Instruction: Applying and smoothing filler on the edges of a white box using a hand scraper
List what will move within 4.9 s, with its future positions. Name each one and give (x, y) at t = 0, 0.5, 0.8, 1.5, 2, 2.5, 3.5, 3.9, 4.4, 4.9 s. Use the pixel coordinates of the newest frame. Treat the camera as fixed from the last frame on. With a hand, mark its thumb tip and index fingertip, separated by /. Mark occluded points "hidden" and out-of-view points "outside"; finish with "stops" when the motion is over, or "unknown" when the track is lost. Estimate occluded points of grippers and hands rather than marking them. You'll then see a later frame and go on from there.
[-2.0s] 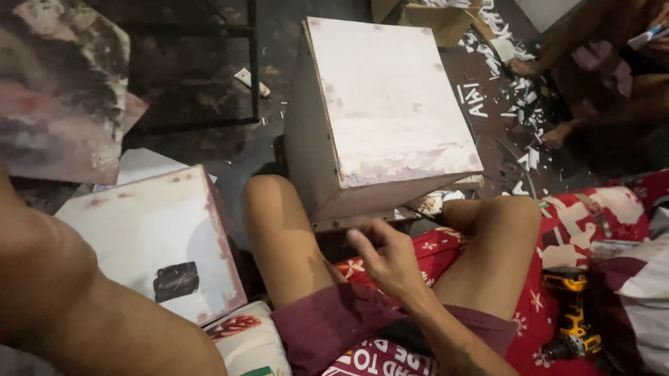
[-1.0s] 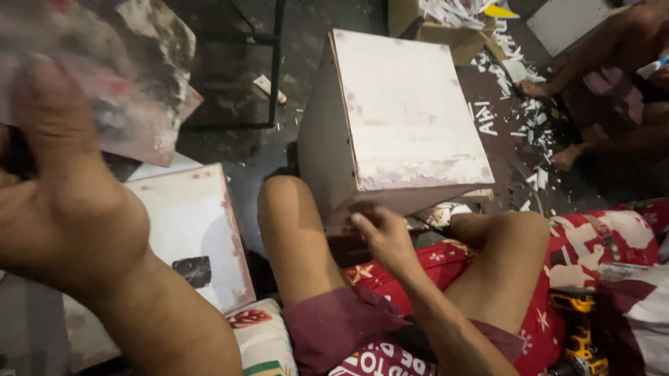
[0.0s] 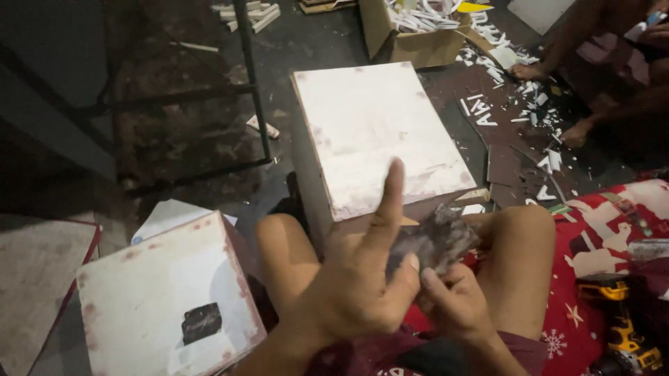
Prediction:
white wooden box with screws: (374, 148) (374, 148) (374, 148) (363, 155) (362, 140) (330, 98) (318, 149) (324, 153) (326, 156) (327, 158)
stained metal scraper blades: (434, 245) (579, 164) (549, 95) (432, 94) (444, 80) (476, 87) (378, 214) (376, 220) (374, 220) (382, 219)
left hand: (412, 259)/(392, 164) (247, 156)/(243, 134) (254, 145)/(250, 142) (272, 172)/(274, 179) (236, 154)/(250, 174) (207, 89)/(215, 107) (293, 83)/(254, 56) (315, 87)/(291, 68) (318, 94)/(300, 77) (317, 97)/(296, 82)
right hand: (428, 269)/(417, 271) (521, 214)/(562, 191) (544, 112)/(522, 128) (445, 88)/(438, 113) (449, 68)/(440, 100) (500, 91)/(469, 86) (385, 212)/(371, 203) (377, 223)/(363, 213) (376, 227)/(361, 218) (385, 222)/(365, 222)

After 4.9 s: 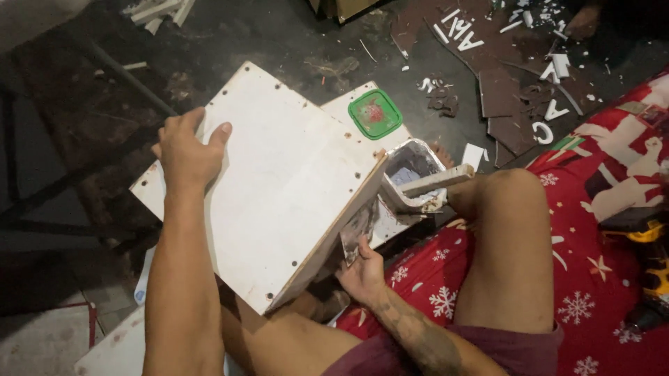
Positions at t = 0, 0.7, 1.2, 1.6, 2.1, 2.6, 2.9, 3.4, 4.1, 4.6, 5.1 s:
white wooden box with screws: (270, 190) (261, 194) (266, 192) (268, 193) (267, 197) (275, 190) (278, 174) (288, 159) (290, 176) stops
stained metal scraper blades: (359, 228) (360, 233) (381, 295) (371, 141) (347, 128) (358, 127) (362, 131) (382, 125) (423, 121) (381, 290) (354, 303)
left hand: (229, 126)/(201, 114) (228, 133)/(204, 118) (233, 128)/(208, 116) (222, 132)/(186, 113) (214, 238)/(188, 240) (241, 234)/(198, 214) (232, 211)/(193, 187) (247, 192)/(210, 163) (176, 219)/(175, 211) (346, 343)/(318, 279) (341, 334)/(347, 327)
right hand: (363, 230)/(341, 236) (370, 240)/(354, 245) (393, 290)/(391, 304) (385, 149)/(386, 145) (358, 124)/(368, 141) (367, 121)/(370, 144) (366, 123)/(369, 149) (393, 121)/(394, 136) (432, 117)/(423, 129) (402, 293)/(389, 286) (380, 300)/(373, 292)

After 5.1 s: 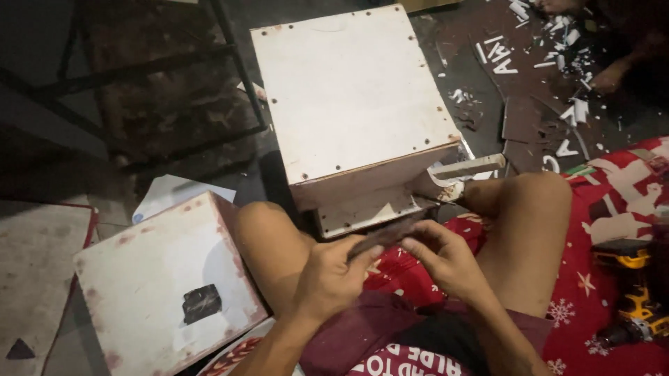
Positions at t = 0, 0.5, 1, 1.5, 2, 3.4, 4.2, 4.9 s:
white wooden box with screws: (353, 107) (353, 107) (353, 107) (353, 107) (353, 107) (365, 95) (365, 90) (369, 95)
stained metal scraper blades: (387, 234) (391, 228) (387, 226) (387, 220) (391, 222) (392, 203) (387, 143) (391, 155)
left hand: (377, 249)/(382, 247) (374, 247)/(377, 226) (370, 245)/(369, 237) (364, 243)/(362, 241) (364, 244)/(362, 240) (336, 238)/(331, 232) (322, 189)/(306, 173) (328, 198)/(298, 169)
right hand: (406, 242)/(400, 235) (413, 232)/(407, 252) (462, 177)/(456, 178) (450, 131)/(454, 143) (470, 126)/(459, 124) (449, 136)/(440, 140) (448, 133)/(442, 142) (460, 144)/(456, 154)

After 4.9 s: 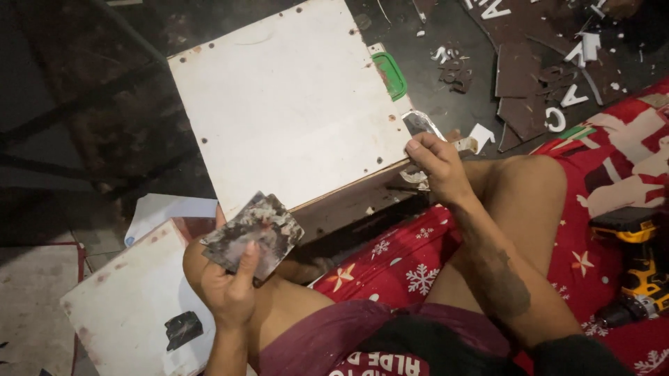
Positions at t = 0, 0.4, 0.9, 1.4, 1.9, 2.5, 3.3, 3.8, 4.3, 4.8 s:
white wooden box with screws: (291, 113) (291, 113) (290, 117) (291, 114) (305, 110) (322, 104) (297, 112) (299, 119) (299, 115) (303, 115)
stained metal scraper blades: (253, 237) (250, 235) (249, 235) (249, 233) outside (156, 283) (165, 282) stops
small black sandpaper piece: (183, 330) (183, 330) (183, 330) (183, 330) (183, 330) (183, 330) (190, 324) (119, 288) (196, 125) hidden
left hand: (252, 244)/(222, 212) (250, 245)/(219, 214) (245, 242)/(230, 220) (245, 243)/(215, 213) outside (158, 275)/(143, 270) (201, 337)/(188, 309) (134, 277)/(120, 247) (208, 133)/(189, 119) (172, 45)/(170, 41)
right hand: (411, 145)/(409, 156) (415, 146)/(406, 155) (395, 171)/(398, 151) (395, 168)/(398, 152) (411, 164)/(405, 145) (416, 165)/(421, 147) (408, 141)/(388, 139) (413, 135)/(408, 112) (374, 115)/(391, 110) (374, 109)/(390, 104)

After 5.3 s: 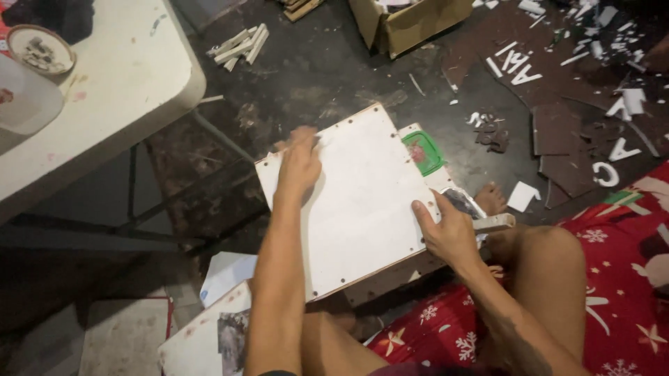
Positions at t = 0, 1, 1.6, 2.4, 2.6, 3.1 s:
small black sandpaper piece: hidden hidden (386, 241) (369, 248) (364, 248) (356, 249)
left hand: (306, 149)/(307, 131) (391, 165)/(420, 145) (380, 238)/(388, 211) (359, 247)/(358, 224) (353, 245)/(354, 223) (345, 246)/(346, 225)
right hand: (412, 203)/(425, 194) (441, 199)/(432, 192) (429, 213)/(421, 212) (442, 245)/(436, 215) stops

